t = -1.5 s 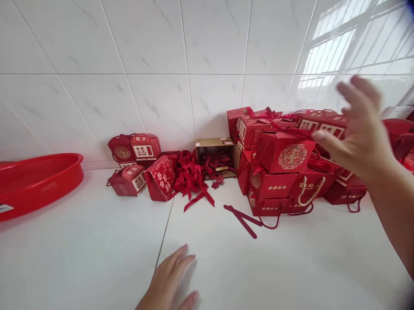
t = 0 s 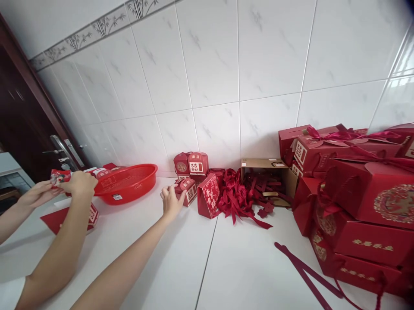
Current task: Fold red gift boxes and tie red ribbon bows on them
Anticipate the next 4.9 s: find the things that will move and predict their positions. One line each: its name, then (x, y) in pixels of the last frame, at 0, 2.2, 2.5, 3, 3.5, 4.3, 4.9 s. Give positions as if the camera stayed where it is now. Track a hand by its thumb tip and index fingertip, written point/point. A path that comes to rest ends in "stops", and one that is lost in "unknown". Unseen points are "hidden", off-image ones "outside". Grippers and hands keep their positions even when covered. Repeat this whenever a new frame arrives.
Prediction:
red gift box with rounded flaps and cord handles: (186, 191) (256, 289) (264, 292) (262, 296) (253, 289) (256, 295) (263, 301)
red satin ribbon: hidden outside outside (272, 272) (290, 287) (260, 293) (263, 295)
left hand: (183, 190)/(177, 185) (235, 291)/(248, 282) (251, 275)/(261, 267) (245, 245)/(250, 238) (228, 272)/(227, 263) (229, 277)/(224, 263) (240, 261)/(238, 271)
right hand: (28, 144)/(87, 198) (279, 279)/(293, 303) (272, 273)/(292, 294) (264, 249)/(264, 258) (297, 242)/(305, 263) (248, 261)/(257, 278) (245, 256)/(249, 271)

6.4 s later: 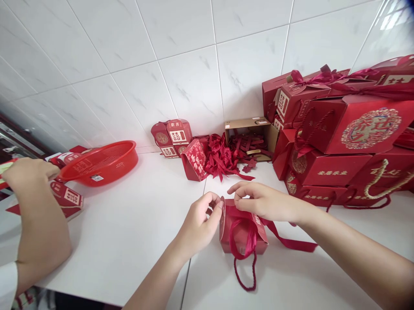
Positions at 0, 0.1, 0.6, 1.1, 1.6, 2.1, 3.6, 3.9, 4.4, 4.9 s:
red satin ribbon: (246, 226) (246, 226) (240, 210) (244, 212) (243, 216) (242, 213) (249, 224) (243, 222) (251, 216) (246, 199)
left hand: (223, 201)/(222, 212) (218, 202)/(218, 212) (204, 201)/(205, 208) (226, 208)/(217, 221) (203, 226)/(198, 222) (208, 222)/(207, 203) (202, 154)/(209, 149) (226, 138)/(234, 136) (249, 155)/(241, 155) (237, 180)/(228, 177)
right hand: (234, 204)/(245, 212) (235, 202)/(244, 212) (261, 215)/(261, 207) (264, 205)/(270, 206) (279, 218)/(290, 220) (273, 234)/(264, 222) (290, 150)/(281, 152) (286, 148)/(279, 154) (273, 146)/(263, 149) (266, 202)/(242, 202)

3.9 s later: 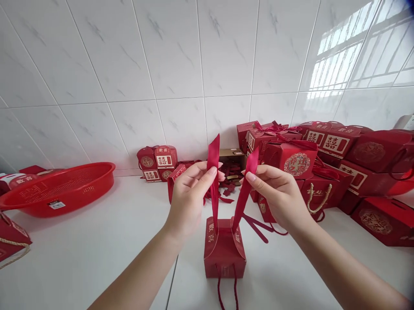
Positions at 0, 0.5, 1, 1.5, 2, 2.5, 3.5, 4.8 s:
red satin ribbon: (225, 227) (227, 224) (227, 213) (227, 221) (226, 235) (226, 238) (228, 234) (330, 136)
left hand: (215, 168)/(219, 167) (228, 179)/(224, 179) (221, 197)/(215, 195) (176, 212)/(180, 203) (201, 232)/(202, 229) (219, 238)/(210, 223) (220, 232)/(219, 244) (211, 237)/(214, 234)
right hand: (248, 175)/(246, 179) (241, 174)/(236, 175) (239, 210)/(224, 210) (274, 215)/(267, 214) (253, 237)/(248, 214) (232, 248)/(228, 219) (232, 229)/(237, 237) (259, 278)/(247, 217)

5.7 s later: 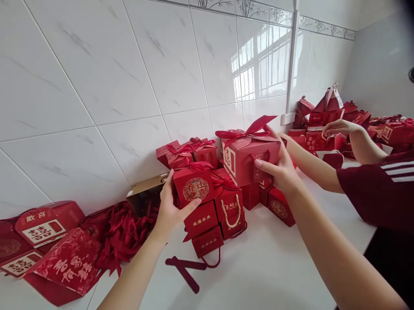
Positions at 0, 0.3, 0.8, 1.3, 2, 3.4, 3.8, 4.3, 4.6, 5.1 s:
red gift box with rounded flaps and cord handles: (251, 158) (237, 159) (223, 178) (223, 177) (230, 184) stops
red gift box with round gold emblem and bow: (193, 185) (185, 189) (188, 195) (190, 191) (195, 199) stops
red satin ribbon: hidden hidden hidden hidden (122, 262) outside (111, 275) (108, 279) outside outside
dark red handle strap: hidden hidden hidden hidden hidden hidden hidden (159, 211) (122, 231) (46, 298)
left hand: (196, 197)/(177, 173) (185, 195)/(163, 180) (190, 199)/(170, 178) (190, 198)/(170, 177) (122, 269)/(121, 261) outside (122, 275)/(127, 268) (122, 278)/(126, 270) (101, 271)/(101, 274) (48, 296)/(46, 295)
right hand: (254, 161)/(267, 125) (240, 159)/(251, 131) (223, 180)/(227, 154) (223, 181)/(228, 155) (204, 273)/(191, 260) (146, 245)/(151, 240) (159, 203)/(164, 199) (156, 202)/(160, 200) (121, 239)/(124, 234) (65, 297)/(54, 294)

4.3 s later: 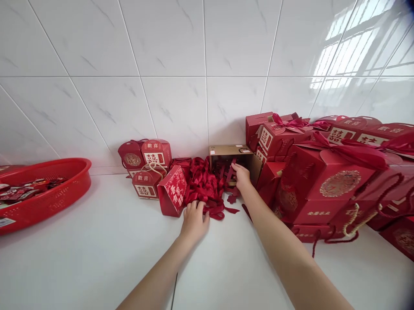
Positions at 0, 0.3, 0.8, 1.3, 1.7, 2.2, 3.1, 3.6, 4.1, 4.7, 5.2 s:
tapered red floral gift box: (172, 190) (172, 190) (172, 190) (172, 190) (172, 190) (172, 190) (220, 220) (222, 220) (221, 221) (234, 213) (226, 257)
red satin ribbon: (213, 211) (214, 227) (214, 227) (214, 227) (214, 227) (214, 227) hidden hidden hidden hidden hidden
dark red handle strap: (230, 173) (219, 177) (212, 206) (227, 223) (216, 284) (223, 291) (232, 217) (234, 212) (237, 237) (208, 214) (216, 303)
small gold rivet: hidden hidden (216, 203) (232, 221) hidden hidden (233, 210) hidden hidden hidden (239, 275)
left hand: (205, 213)/(207, 209) (208, 202)/(206, 204) (211, 205)/(211, 204) (220, 229)/(229, 230) (227, 246)/(237, 255) (205, 207)/(201, 203) (209, 213)/(214, 208) (214, 217)/(218, 208) (215, 220)/(221, 211) (213, 215)/(207, 212) (207, 252)/(207, 245)
right hand: (230, 164)/(232, 163) (220, 183)/(219, 180) (226, 213)/(223, 206) (237, 223)/(235, 225) (245, 251)/(239, 273) (246, 252)/(241, 276) (235, 218)/(237, 220) (236, 214)/(235, 216) (242, 209)/(240, 211) (245, 199)/(260, 196) (240, 278)/(258, 271)

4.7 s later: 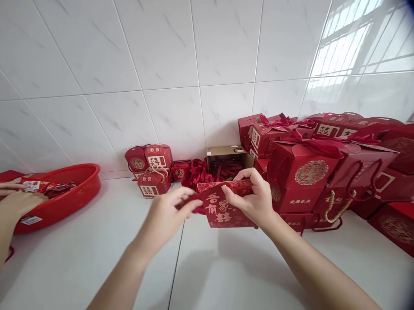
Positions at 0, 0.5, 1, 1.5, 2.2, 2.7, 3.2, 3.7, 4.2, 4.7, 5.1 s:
tapered red floral gift box: (226, 205) (204, 244) (204, 228) (203, 231) (199, 205) (201, 196) (268, 145) (274, 102) (272, 123) (264, 142) (266, 141)
dark red handle strap: (196, 200) (192, 250) (198, 227) (197, 228) (203, 255) (204, 249) (252, 212) (296, 57) (294, 92) (279, 118) (284, 118)
small gold rivet: hidden (213, 238) (217, 223) (215, 224) hidden hidden hidden hidden hidden hidden hidden
left hand: (201, 201)/(197, 200) (186, 217)/(185, 211) (206, 222)/(216, 215) (205, 220)/(216, 215) (198, 242)/(216, 236) (197, 233)/(215, 228) (239, 189)/(220, 89) (243, 153)/(245, 147) (255, 144)/(255, 139) (252, 162)/(255, 147) (259, 169)/(258, 150)
right hand: (226, 187)/(237, 184) (214, 241)/(226, 234) (219, 227)/(229, 223) (218, 227)/(227, 224) (221, 231)/(231, 236) (220, 222)/(232, 235) (268, 188)/(301, 196) (297, 63)/(313, 64) (289, 100)/(288, 102) (277, 126)/(275, 127) (281, 128)/(279, 129)

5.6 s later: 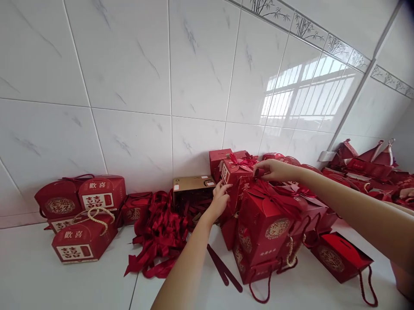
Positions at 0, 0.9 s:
left hand: (233, 192)/(231, 186) (287, 143)/(283, 140)
right hand: (259, 182)/(254, 180) outside

